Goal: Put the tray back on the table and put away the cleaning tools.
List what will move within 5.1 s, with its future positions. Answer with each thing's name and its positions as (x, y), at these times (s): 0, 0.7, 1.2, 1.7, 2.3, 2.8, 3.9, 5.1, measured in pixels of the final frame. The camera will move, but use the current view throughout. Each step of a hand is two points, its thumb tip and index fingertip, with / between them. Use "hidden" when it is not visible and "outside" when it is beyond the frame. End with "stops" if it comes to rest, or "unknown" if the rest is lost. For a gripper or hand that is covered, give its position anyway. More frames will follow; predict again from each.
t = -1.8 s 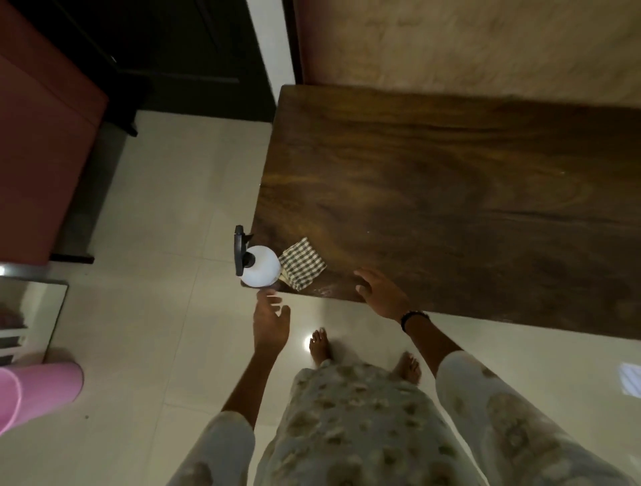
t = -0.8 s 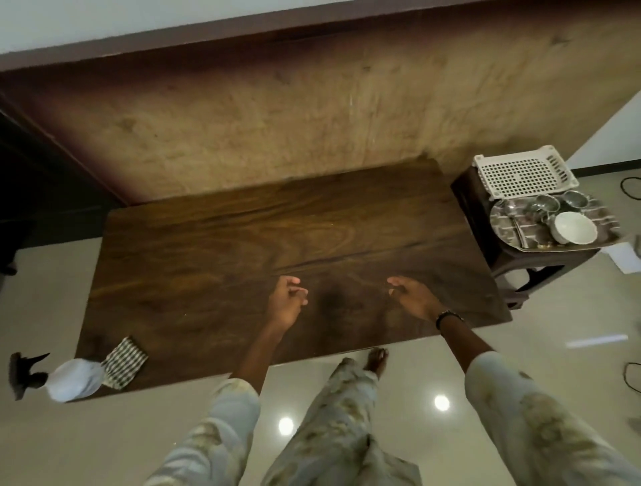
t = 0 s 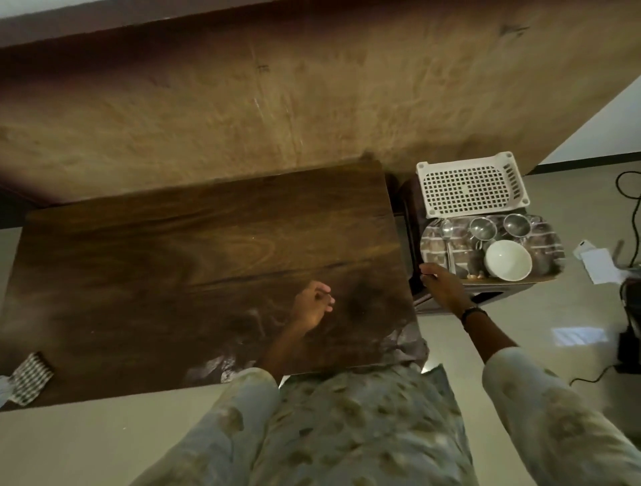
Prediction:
brick-patterned tray with dishes: (491, 248) (491, 248) (488, 252) (459, 256) (319, 280) (232, 300) (199, 272) (199, 272)
left hand: (326, 294)/(328, 293) (428, 262)/(424, 263) (432, 258)/(426, 255) (398, 274)/(388, 268) (239, 312)/(239, 305) (149, 332)/(155, 330) (141, 300)/(142, 288) (26, 370)/(23, 364)
right hand: (424, 277)/(420, 273) (566, 246)/(564, 247) (554, 245)/(550, 246) (531, 242)/(528, 240) (392, 261)/(394, 254) (299, 277)/(298, 277) (252, 261)/(248, 262) (134, 305)/(133, 305)

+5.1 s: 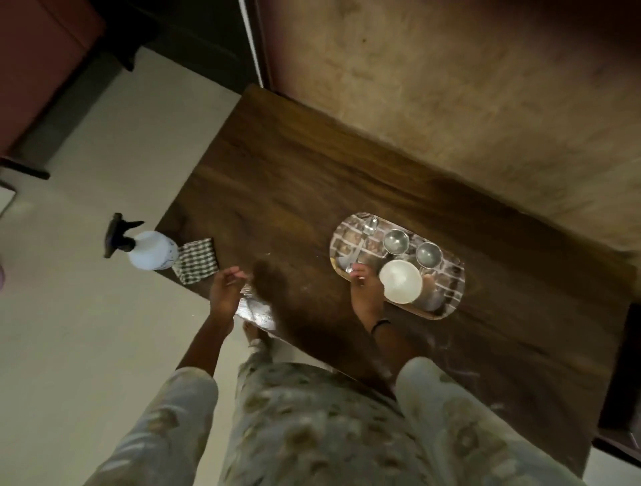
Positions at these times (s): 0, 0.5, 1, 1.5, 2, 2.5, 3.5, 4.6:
white spray bottle with black trigger: (143, 248) (143, 248) (145, 251) (138, 280) (169, 301) (304, 343) outside outside
checkered cloth: (195, 261) (195, 261) (197, 260) (187, 281) (218, 304) (354, 333) outside outside
left hand: (243, 280)/(240, 271) (146, 269)/(120, 246) (142, 242)/(141, 240) (137, 273)/(135, 274) (173, 295)/(169, 291) (326, 343)/(314, 344) outside outside
right hand: (356, 277)/(350, 273) (211, 265)/(215, 257) (178, 288)/(186, 253) (187, 300)/(178, 286) (220, 322)/(213, 305) (351, 365)/(354, 341) outside outside

